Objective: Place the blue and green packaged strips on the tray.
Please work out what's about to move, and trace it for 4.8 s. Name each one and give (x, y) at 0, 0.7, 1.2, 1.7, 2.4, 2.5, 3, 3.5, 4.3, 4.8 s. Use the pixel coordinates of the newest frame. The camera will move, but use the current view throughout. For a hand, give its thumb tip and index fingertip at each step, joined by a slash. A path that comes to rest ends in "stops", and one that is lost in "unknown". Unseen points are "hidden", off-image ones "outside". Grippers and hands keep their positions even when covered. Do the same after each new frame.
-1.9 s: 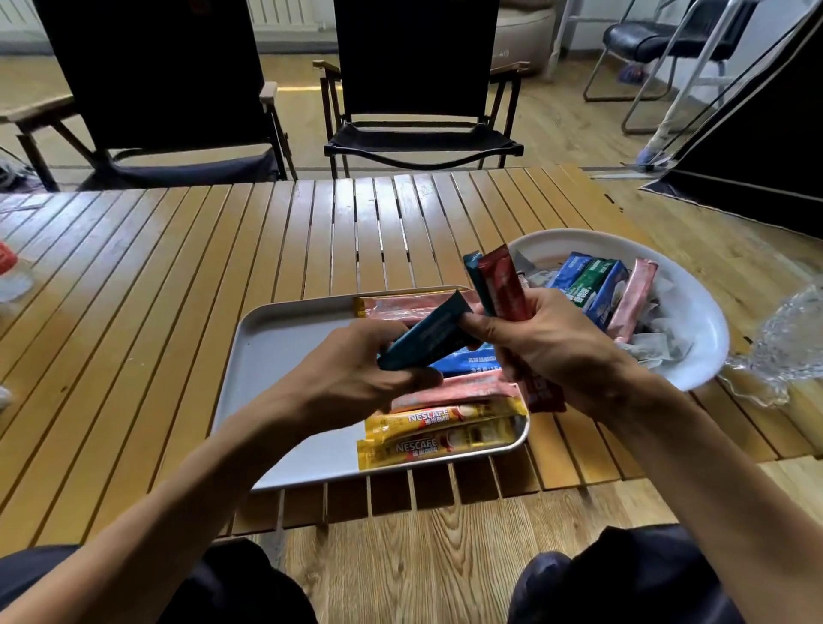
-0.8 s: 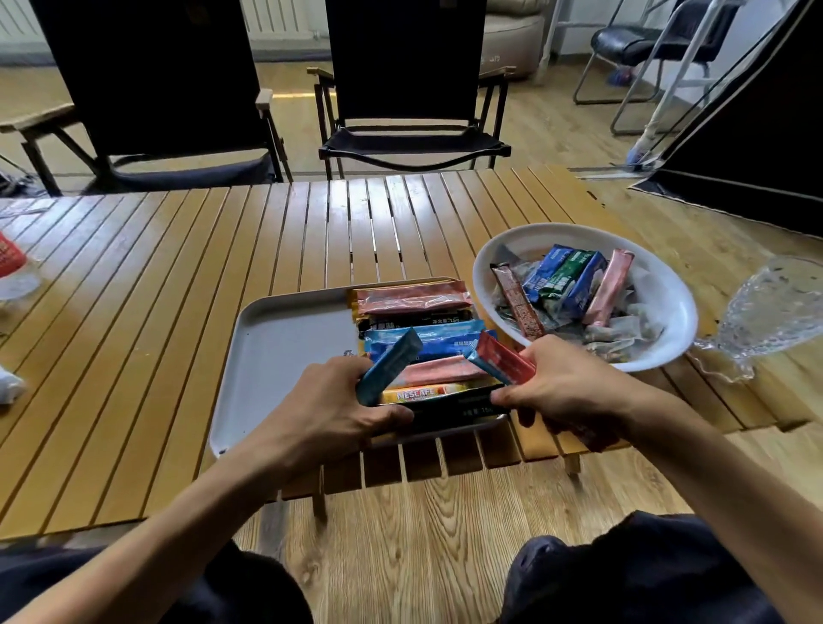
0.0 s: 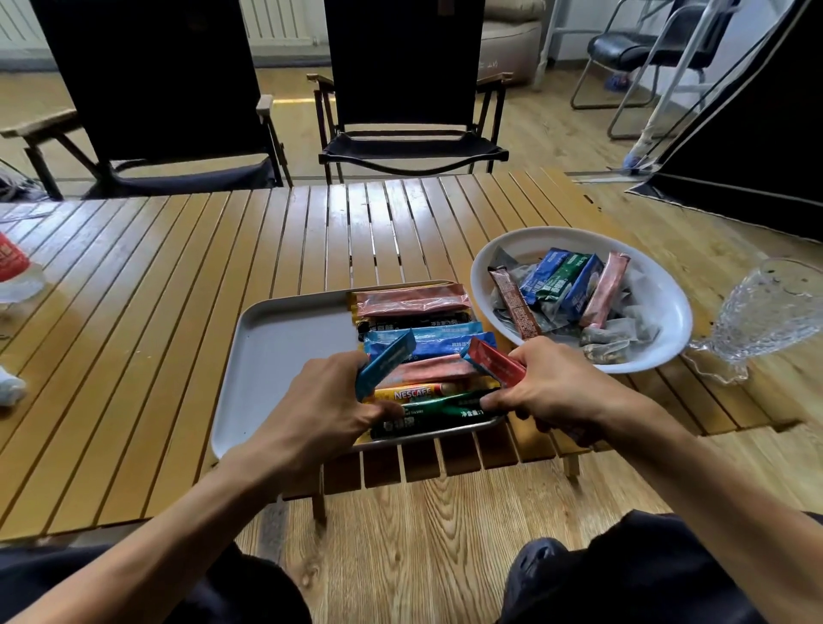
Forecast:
dark green stick packet: (435, 414) (448, 392) stops
light blue stick packet: (385, 364) (412, 341) (446, 382) (469, 371) (463, 378) (467, 379) (436, 385) stops
red stick packet: (502, 365) (532, 330) (525, 367) (538, 345) (539, 287) (538, 286) (508, 298) (433, 274) (419, 303) (419, 303)
teal blue stick packet: (484, 328) (487, 291) (488, 349) (497, 311) (548, 243) (537, 299) (519, 297) (542, 269) (528, 286) (488, 271)
left hand: (413, 401)/(389, 378) (415, 358)/(423, 360) (434, 400)/(428, 371) (451, 405)/(456, 347) (452, 402)/(448, 342) (450, 402)/(454, 341) (463, 359)/(443, 304) (384, 285)/(390, 289) (387, 303)/(379, 287) (420, 291)/(427, 278)
right hand: (477, 401)/(494, 394) (476, 331)/(481, 330) (482, 382)/(493, 376) (489, 334)/(503, 345) (525, 245)/(509, 283) (534, 240)/(512, 285) (494, 255)/(488, 294) (489, 265)/(488, 271) (496, 255)/(493, 281) (490, 259)/(479, 268)

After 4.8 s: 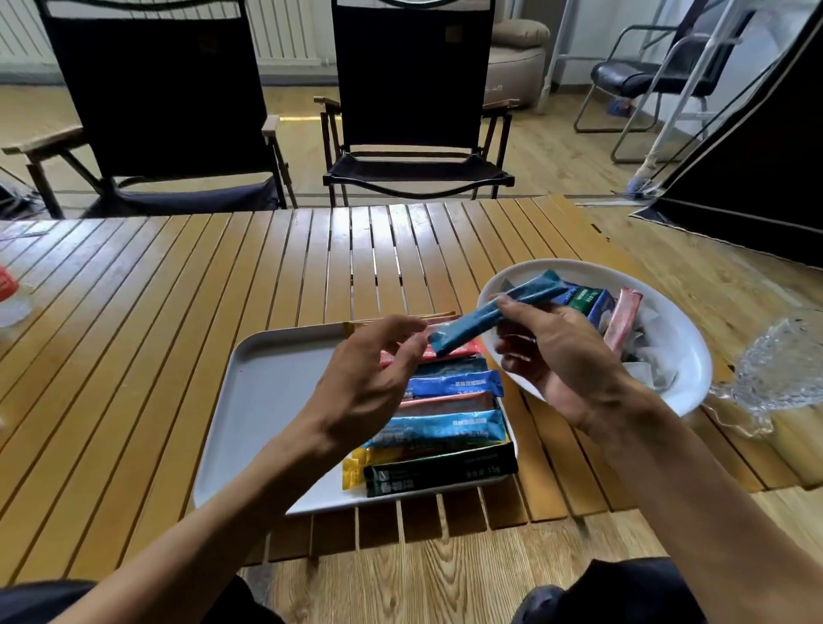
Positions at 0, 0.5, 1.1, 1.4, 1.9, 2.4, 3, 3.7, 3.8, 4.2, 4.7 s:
teal blue stick packet: (496, 313) (444, 329) (429, 314) (427, 298) (408, 296) (429, 316) (437, 323) (420, 322) stops
dark green stick packet: (583, 302) (583, 302) (583, 302) (583, 302) (583, 302) (583, 302) (583, 302) (583, 302) (586, 301) (570, 300) (555, 321)
dark blue stick packet: (563, 296) (563, 296) (563, 296) (563, 296) (563, 296) (563, 296) (563, 296) (563, 296) (573, 291) (565, 284) (540, 308)
dark blue stick packet: (601, 309) (601, 309) (601, 309) (601, 309) (601, 309) (601, 309) (601, 309) (601, 309) (601, 309) (602, 330) (624, 305)
pink stick packet: (621, 323) (621, 323) (621, 323) (621, 323) (621, 323) (621, 323) (621, 323) (633, 311) (654, 295) (620, 318) (628, 304)
brown stick packet: (524, 336) (524, 336) (524, 336) (524, 336) (524, 336) (524, 336) (546, 316) (656, 292) (682, 275) (658, 262) (666, 269)
left hand: (425, 336)/(431, 319) (399, 347)/(401, 321) (429, 274)/(425, 261) (419, 265)/(417, 259) (382, 289)/(371, 287) (406, 317)/(416, 306) (416, 326)/(424, 320) (562, 298)/(575, 293) (571, 304)/(572, 292) (558, 301)/(557, 303) (539, 303)/(546, 298)
right hand: (499, 302)/(487, 310) (487, 328)/(481, 314) (443, 341)/(433, 327) (437, 335)/(433, 327) (534, 281)/(526, 272) (546, 284)/(539, 279) (535, 329)/(540, 322) (630, 310)/(635, 328) (647, 289)/(649, 310) (614, 295)/(611, 309) (610, 294)/(622, 294)

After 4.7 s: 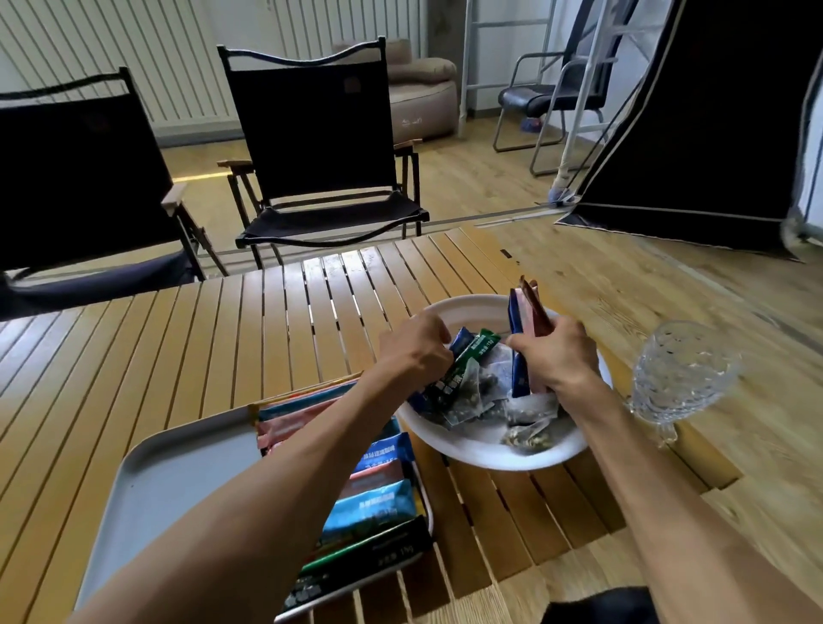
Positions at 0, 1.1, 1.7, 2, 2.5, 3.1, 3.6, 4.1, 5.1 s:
dark green stick packet: (463, 364) (401, 334) (302, 467) (297, 478) (284, 484) (242, 509) stops
dark blue stick packet: (450, 351) (360, 336) (257, 433) (264, 438) (248, 431) (306, 437) (328, 475) (329, 479) (290, 506)
dark blue stick packet: (518, 342) (500, 351) (397, 435) (380, 436) (402, 427) (393, 417) (414, 460) (421, 419) (340, 410)
pink stick packet: (530, 335) (510, 305) hidden hidden hidden (406, 358) (409, 349) (413, 341) (376, 372)
brown stick packet: (538, 309) (525, 303) (397, 367) (368, 377) (391, 365) (412, 352) (390, 398) (425, 361) (379, 373)
left hand: (446, 348)/(452, 342) (362, 365)/(362, 358) (270, 451)/(278, 438) (285, 456)/(265, 445) (271, 447)/(246, 438) (264, 447)/(286, 445) (285, 478)/(284, 460) (318, 490)/(320, 471) (344, 470)/(362, 468)
right hand: (508, 330)/(522, 326) (451, 307)/(472, 330) (364, 408)/(378, 409) (360, 404)/(371, 398) (378, 395)/(392, 387) (368, 391)/(374, 390) (388, 449)/(384, 432) (396, 371)/(401, 396) (328, 388)/(348, 398)

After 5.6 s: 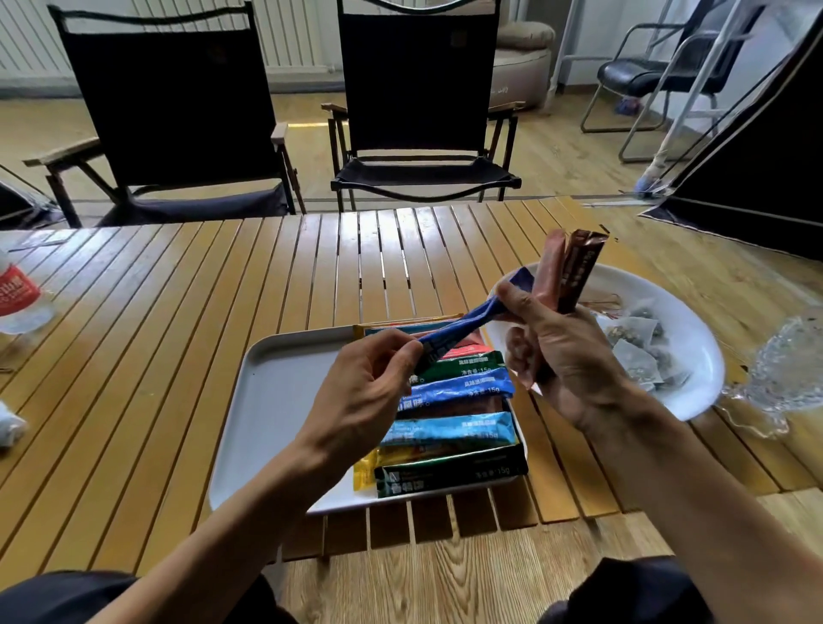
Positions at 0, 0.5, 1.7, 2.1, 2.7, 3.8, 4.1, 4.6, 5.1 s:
dark blue stick packet: (465, 323) (432, 311) (444, 329) (441, 334) (425, 344) stops
pink stick packet: (547, 289) (521, 302) (504, 289) (486, 303) (493, 318) (461, 404) (460, 407) (448, 409) (448, 409)
brown stick packet: (575, 280) (544, 283) (521, 294) (502, 297) (553, 288) (513, 356) (530, 313) (498, 325) (445, 324)
left hand: (417, 341)/(432, 356) (396, 301)/(409, 313) (402, 318)/(396, 325) (415, 333)/(415, 320) (443, 342)/(449, 332) (432, 425)/(436, 406) (427, 423)/(432, 409) (433, 375)/(433, 361) (396, 326)/(403, 337)
right hand: (501, 291)/(492, 310) (485, 302)/(478, 313) (488, 318)/(491, 322) (480, 320)/(481, 320) (505, 290)/(488, 308) (480, 391)/(511, 408) (505, 324)/(514, 337) (498, 313)/(493, 323) (503, 312)/(499, 333)

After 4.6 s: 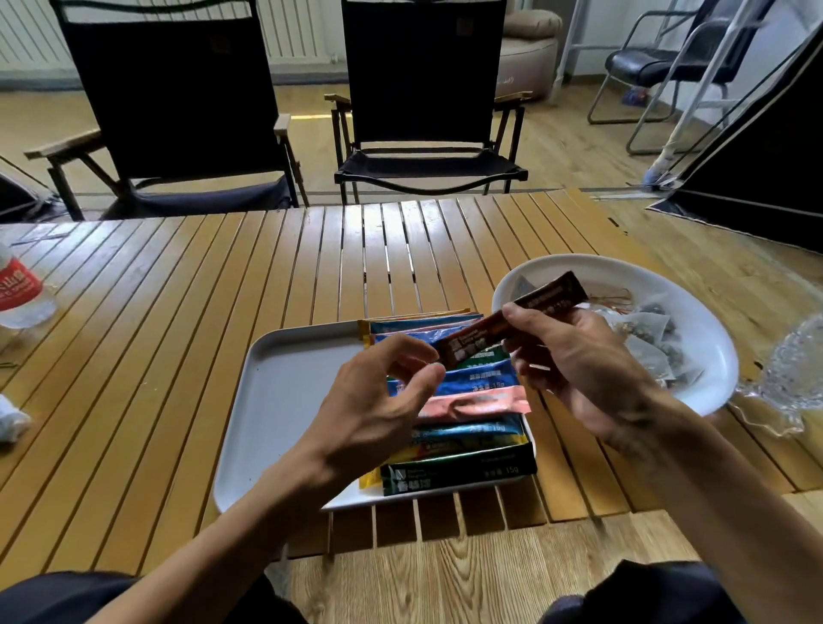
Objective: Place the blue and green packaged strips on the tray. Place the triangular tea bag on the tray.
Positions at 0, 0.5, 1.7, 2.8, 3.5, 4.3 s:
dark green stick packet: (458, 468) (458, 468) (418, 471) (449, 302) (451, 289) (451, 289)
light blue stick packet: (460, 430) (460, 430) (389, 435) (425, 304) (429, 290) (429, 290)
teal blue stick packet: (422, 323) hidden (423, 322) (320, 311) (327, 303) (327, 303)
dark blue stick packet: (463, 378) (463, 378) (440, 380) (389, 300) (398, 286) (398, 286)
dark blue stick packet: (424, 336) (424, 336) (432, 339) (341, 304) (351, 294) (351, 294)
pink stick packet: (465, 405) (465, 405) (393, 412) (412, 302) (418, 285) (418, 285)
brown stick packet: (509, 320) (454, 319) (445, 353) (371, 293) (377, 283) (377, 283)
rectangular metal tray: (372, 410) (372, 410) (373, 408) (380, 379) (392, 366) (392, 366)
left hand: (442, 371)/(441, 357) (403, 321)/(410, 332) (355, 329)/(341, 330) (295, 376)/(285, 377) (549, 327)/(571, 286) (500, 315)/(493, 337)
right hand: (508, 308)/(503, 318) (513, 307)/(508, 328) (392, 406)/(402, 417) (467, 360)/(452, 359) (632, 392)/(630, 339) (577, 309)/(576, 286)

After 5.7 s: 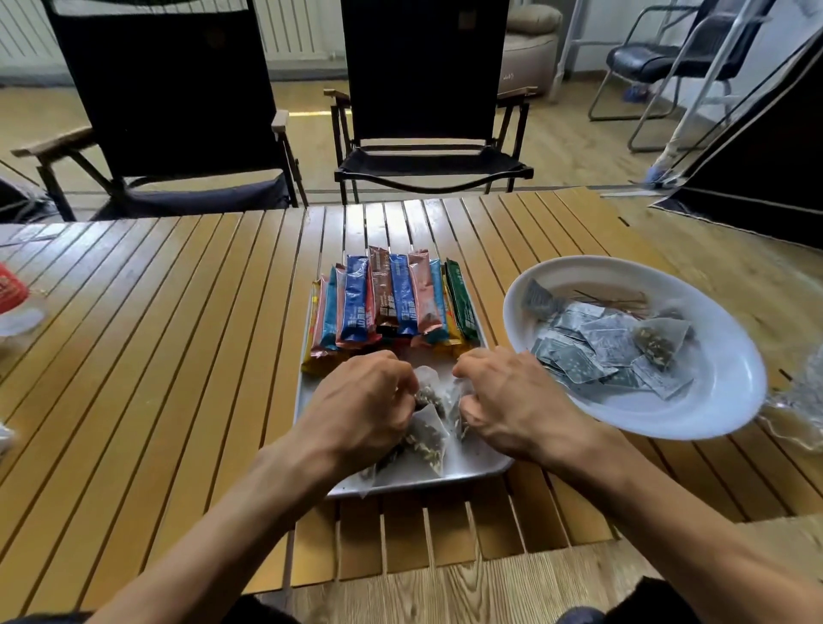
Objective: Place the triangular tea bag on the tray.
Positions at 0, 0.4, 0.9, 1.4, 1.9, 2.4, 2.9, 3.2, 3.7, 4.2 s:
pyramid tea bag: (460, 409) (467, 409) (456, 372) (470, 370) (467, 352) (469, 360) stops
pyramid tea bag: (428, 390) (426, 386) (418, 383) (444, 373) (454, 376) (445, 380) stops
pyramid tea bag: (427, 440) (427, 440) (427, 440) (427, 440) (427, 440) (420, 436) (396, 431) (402, 434) (405, 370) (415, 367)
pyramid tea bag: (381, 466) (381, 466) (381, 466) (381, 466) (381, 466) (370, 479) (368, 471) stops
left hand: (420, 384)/(427, 384) (415, 387)/(425, 384) (419, 388)/(416, 361) (433, 379)/(430, 373) (452, 381)/(439, 369) (389, 427)/(391, 420) (367, 400)/(379, 381) (399, 425)/(402, 408) (400, 355)/(395, 335) (408, 374)/(412, 346)
right hand: (457, 386)/(452, 379) (477, 412)/(458, 385) (468, 382)/(464, 341) (478, 354)/(471, 348) (476, 340)/(466, 339) (422, 446)/(438, 434) (435, 403)/(428, 401) (432, 417)/(422, 413) (472, 385)/(472, 384) (459, 389)/(472, 350)

